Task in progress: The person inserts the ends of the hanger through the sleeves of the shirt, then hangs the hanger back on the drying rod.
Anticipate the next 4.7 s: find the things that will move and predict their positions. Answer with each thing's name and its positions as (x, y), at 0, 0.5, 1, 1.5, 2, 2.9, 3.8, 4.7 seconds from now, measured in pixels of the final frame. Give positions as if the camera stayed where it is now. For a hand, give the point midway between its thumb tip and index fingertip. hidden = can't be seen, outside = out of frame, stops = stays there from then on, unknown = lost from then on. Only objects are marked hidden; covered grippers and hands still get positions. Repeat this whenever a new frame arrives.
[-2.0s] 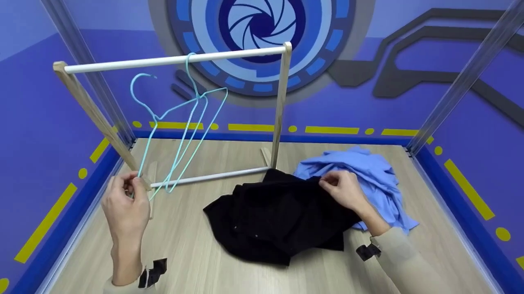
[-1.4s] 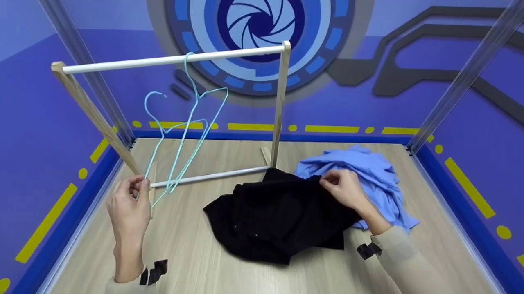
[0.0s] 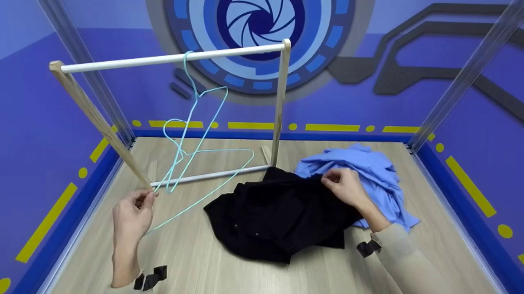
light blue wire hanger: (187, 157) (192, 161) (199, 168) (205, 173) (214, 175) (234, 174) (247, 176) (268, 173)
left hand: (159, 196) (163, 201) (167, 205) (173, 208) (182, 210) (199, 208) (210, 206) (234, 201)
right hand: (325, 182) (325, 181) (325, 181) (324, 181) (325, 180) (322, 178) (322, 176) (313, 179)

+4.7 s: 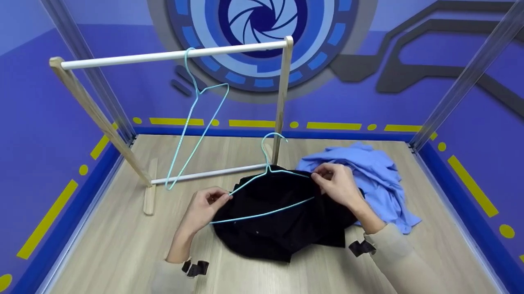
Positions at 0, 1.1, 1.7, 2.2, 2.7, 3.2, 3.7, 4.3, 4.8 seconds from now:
light blue wire hanger: (269, 171) (296, 174) (303, 176) (304, 175) (308, 172) (310, 169) (311, 168) (313, 169) (311, 173)
left hand: (234, 200) (258, 198) (265, 199) (265, 197) (254, 189) (243, 197) (245, 204) (237, 193) (231, 186)

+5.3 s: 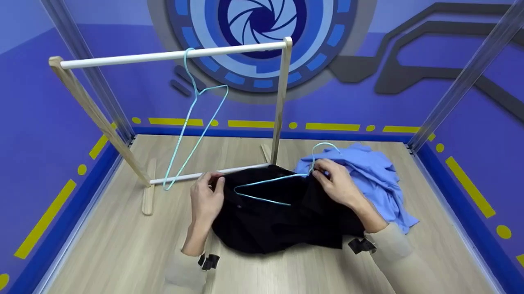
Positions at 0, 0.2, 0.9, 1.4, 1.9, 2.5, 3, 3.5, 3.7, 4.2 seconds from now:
light blue wire hanger: (309, 174) (310, 174) (307, 175) (306, 173) (305, 171) (306, 171) (304, 172) (301, 175) (299, 176) (295, 175)
left hand: (227, 180) (227, 178) (234, 177) (244, 181) (255, 190) (246, 180) (250, 184) (256, 188) stops
right hand: (316, 176) (316, 176) (315, 179) (313, 176) (312, 173) (312, 173) (310, 174) (306, 177) (304, 177) (301, 178)

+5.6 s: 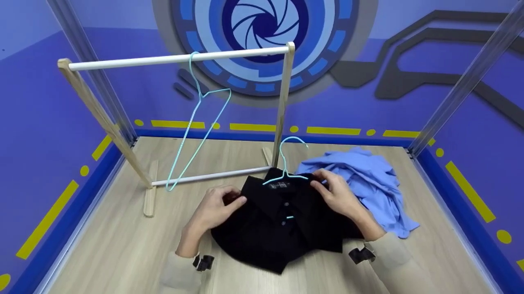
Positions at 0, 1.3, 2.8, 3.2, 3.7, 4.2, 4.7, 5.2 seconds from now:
light blue wire hanger: (285, 174) (262, 172) (219, 164) (209, 164) (194, 159) (181, 151) (174, 144) (168, 139)
black collared shirt: (283, 220) (276, 218) (255, 208) (249, 206) (243, 202) (234, 197) (229, 192) (223, 190)
left hand: (248, 199) (227, 201) (193, 201) (184, 203) (172, 201) (161, 199) (156, 196) (153, 195)
right hand: (313, 183) (319, 193) (325, 195) (320, 195) (318, 197) (320, 200) (310, 217) (305, 222)

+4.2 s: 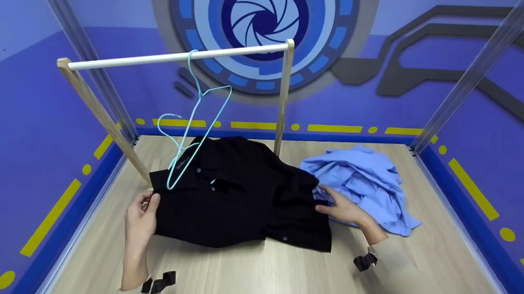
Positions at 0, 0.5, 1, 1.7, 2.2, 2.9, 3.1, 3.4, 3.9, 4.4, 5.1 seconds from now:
light blue wire hanger: (181, 149) (175, 143) (168, 138) (162, 130) (158, 127) (155, 119) (155, 115) (157, 110) (162, 101) (170, 99) (169, 100)
black collared shirt: (235, 195) (229, 190) (224, 188) (214, 185) (206, 182) (201, 174) (201, 172) (202, 168) (204, 163) stops
left hand: (162, 197) (157, 194) (154, 193) (148, 191) (145, 191) (144, 186) (145, 184) (147, 178) (150, 167) (155, 162) (149, 158)
right hand: (320, 198) (311, 215) (306, 220) (297, 223) (289, 224) (284, 221) (283, 221) (282, 220) (280, 218) stops

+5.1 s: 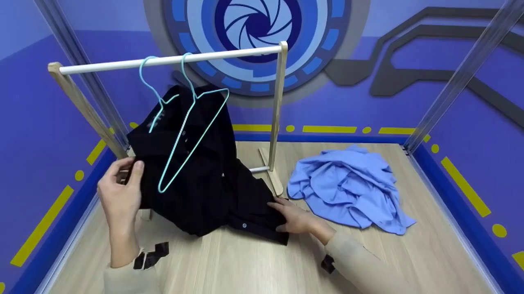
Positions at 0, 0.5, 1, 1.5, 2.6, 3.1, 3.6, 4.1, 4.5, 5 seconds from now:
light blue shirt: (349, 187) (349, 187) (349, 187) (349, 187) (349, 187) (348, 187) (346, 189) (343, 194) (339, 197) (335, 200)
left hand: (143, 163) (136, 165) (142, 168) (154, 170) (209, 188) (222, 197) (229, 201) (239, 206) (250, 210) (257, 215)
right hand: (275, 218) (272, 217) (272, 215) (296, 191) (339, 171) (344, 179) (343, 184) (339, 191) (336, 197) (337, 202)

